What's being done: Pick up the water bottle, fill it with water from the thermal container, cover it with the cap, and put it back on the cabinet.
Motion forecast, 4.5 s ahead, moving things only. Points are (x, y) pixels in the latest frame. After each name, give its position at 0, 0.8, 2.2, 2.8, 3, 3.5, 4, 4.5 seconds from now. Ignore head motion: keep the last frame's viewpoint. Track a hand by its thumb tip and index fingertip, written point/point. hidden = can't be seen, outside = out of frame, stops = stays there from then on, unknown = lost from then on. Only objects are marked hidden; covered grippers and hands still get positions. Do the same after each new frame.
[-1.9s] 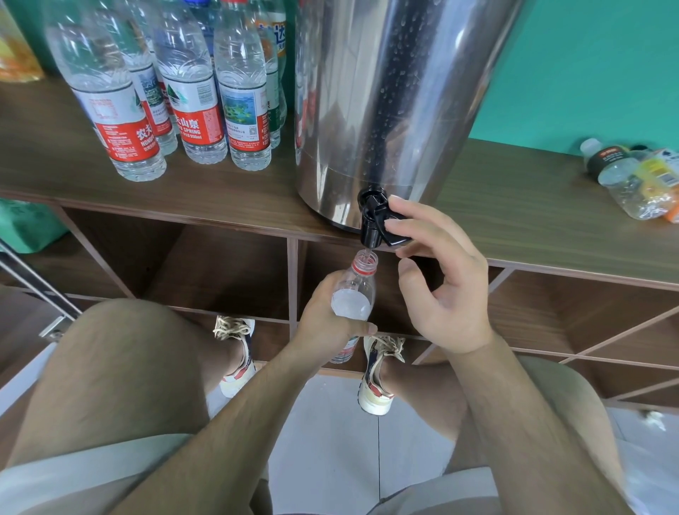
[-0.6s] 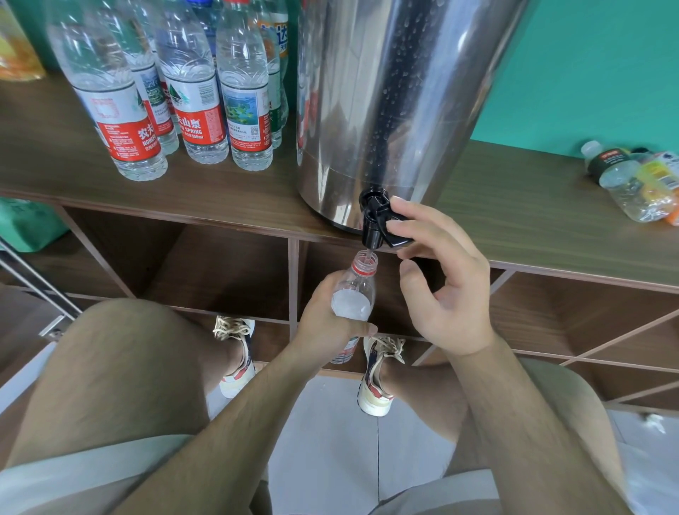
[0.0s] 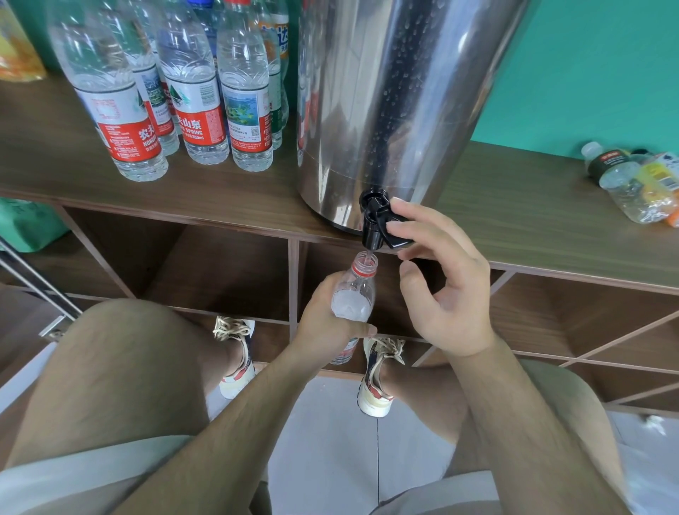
right hand: (415, 266)/(395, 228) (415, 266)/(395, 228) (414, 266)/(394, 227) (415, 265)/(394, 228) (415, 265)/(393, 228) (415, 264)/(395, 227) (402, 251)/(394, 228) (409, 236)/(391, 225)

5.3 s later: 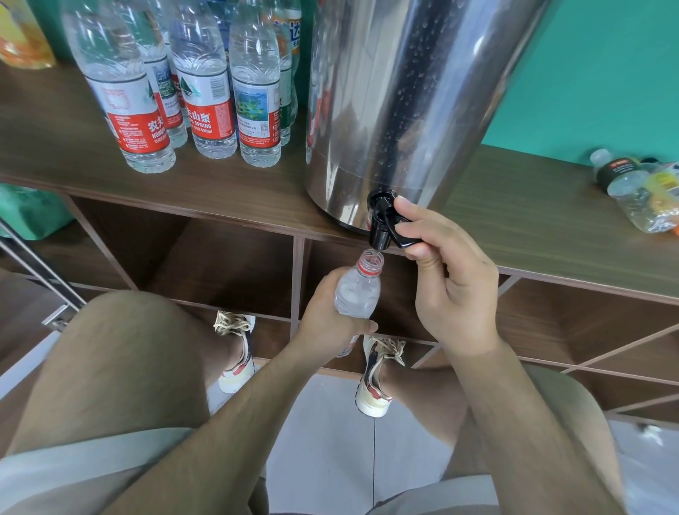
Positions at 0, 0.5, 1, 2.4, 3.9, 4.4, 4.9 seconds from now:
clear water bottle with red and white label: (355, 303) (355, 300) (357, 299) (359, 300) (396, 347) (293, 223) (198, 117)
red bottle cap: hidden hidden hidden (454, 234) (450, 283) (295, 65) outside
black dispenser tap lever: (400, 227) (400, 226) (400, 217) (396, 186) stops
left hand: (379, 321)/(357, 273) (378, 319)/(359, 271) (379, 320)/(361, 270) (383, 321)/(364, 273) (424, 379)/(423, 311) (323, 239)/(304, 165) (235, 123)/(187, 63)
right hand: (419, 234)/(402, 223) (423, 233)/(402, 225) (428, 220)/(405, 213) (440, 238)/(449, 236) (423, 258)/(489, 302) (255, 46)/(353, 101) outside/(215, 22)

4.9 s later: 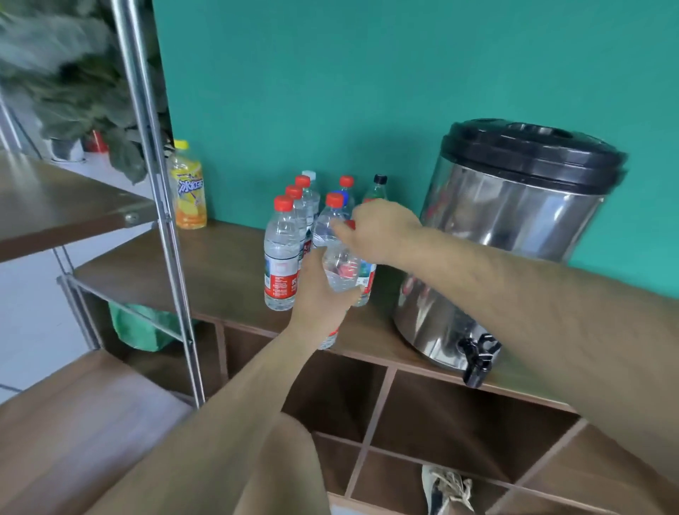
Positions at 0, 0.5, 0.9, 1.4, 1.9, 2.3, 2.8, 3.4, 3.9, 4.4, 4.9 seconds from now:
clear water bottle with red and white label: (337, 282) (325, 263) stops
red bottle cap: (351, 224) (326, 216) stops
clear bottle with black label: (660, 325) (660, 325) (660, 325) (660, 325) (660, 325) (660, 325) (656, 328) (652, 375) (594, 435) (486, 467) (451, 470)
white bottle cap: (631, 299) (631, 299) (631, 299) (631, 299) (631, 299) (631, 299) (643, 299) (640, 317) outside (615, 366) (536, 396)
left hand: (363, 287)/(337, 252) (339, 275)/(301, 232) (333, 273)/(302, 230) (427, 254)/(429, 215) outside outside (669, 353)/outside outside/(677, 366) outside outside/(582, 486) outside/(541, 484)
right hand: (335, 217)/(370, 241) (322, 249)/(324, 210) (326, 253)/(325, 203) (458, 246)/(448, 218) outside outside outside outside outside (607, 399)/(643, 445) (553, 414)/(559, 423)

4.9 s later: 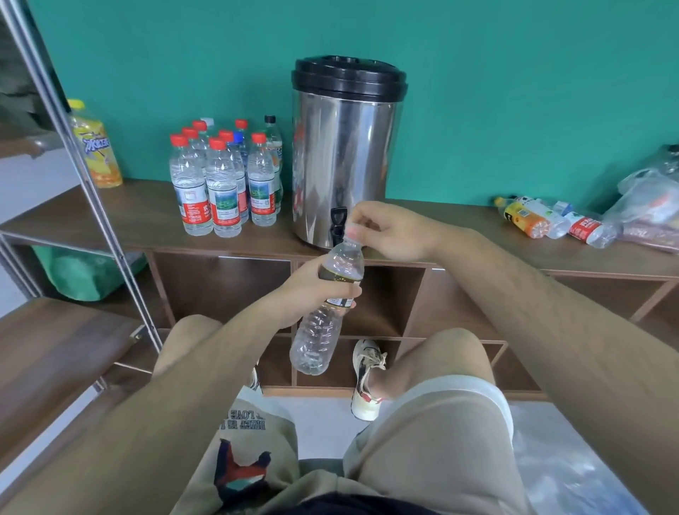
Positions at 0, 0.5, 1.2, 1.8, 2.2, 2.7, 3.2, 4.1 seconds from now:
white bottle cap: (353, 233) (385, 240) (382, 243) hidden hidden hidden hidden hidden
black dispenser tap lever: (338, 217) (338, 217) (338, 217) (339, 221) (338, 229) (346, 236) stops
left hand: (356, 295)/(354, 276) (350, 296)/(340, 274) stops
right hand: (346, 228)/(354, 236) (374, 239)/(383, 236) (384, 231)/(384, 222) (338, 221)/(336, 219) (347, 234)/(340, 231) (350, 242)/(350, 239) (349, 251)/(348, 237) (346, 250)/(347, 237)

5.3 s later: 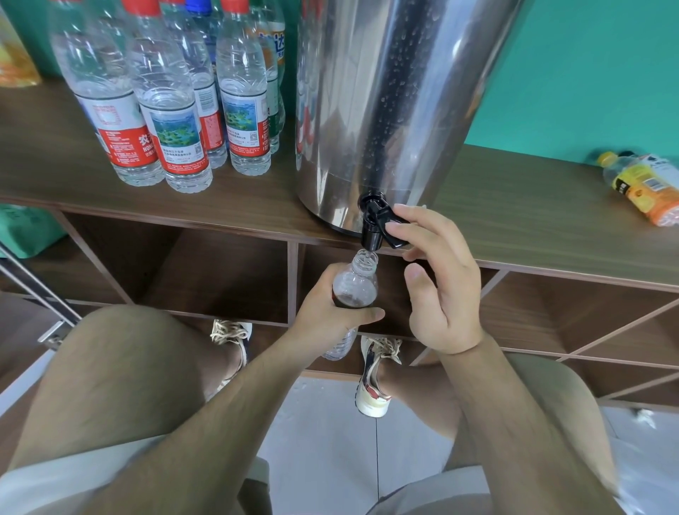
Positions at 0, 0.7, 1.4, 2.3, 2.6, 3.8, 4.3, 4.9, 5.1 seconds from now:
right hand: (415, 255)/(394, 226) (398, 261)/(392, 226) (402, 266)/(392, 228) (401, 265)/(391, 226) (401, 266)/(391, 227) (409, 274)/(393, 227) (407, 271)/(391, 228) (420, 273)/(395, 227) (420, 269)/(393, 228)

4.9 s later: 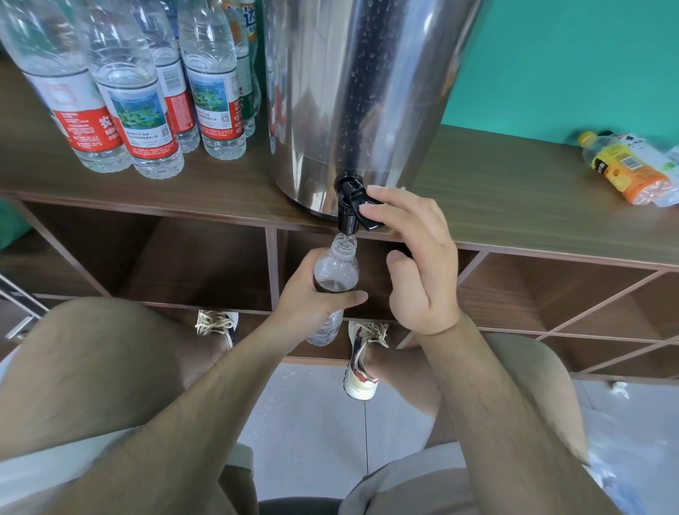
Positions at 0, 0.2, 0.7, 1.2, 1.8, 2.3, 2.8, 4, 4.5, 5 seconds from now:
right hand: (398, 255)/(371, 210) (397, 251)/(369, 210) (398, 241)/(371, 209) (397, 242)/(370, 208) (397, 237)/(370, 208) (397, 238)/(371, 208) (396, 238)/(370, 208) (396, 240)/(371, 208) (396, 243)/(371, 211) (404, 244)/(373, 207)

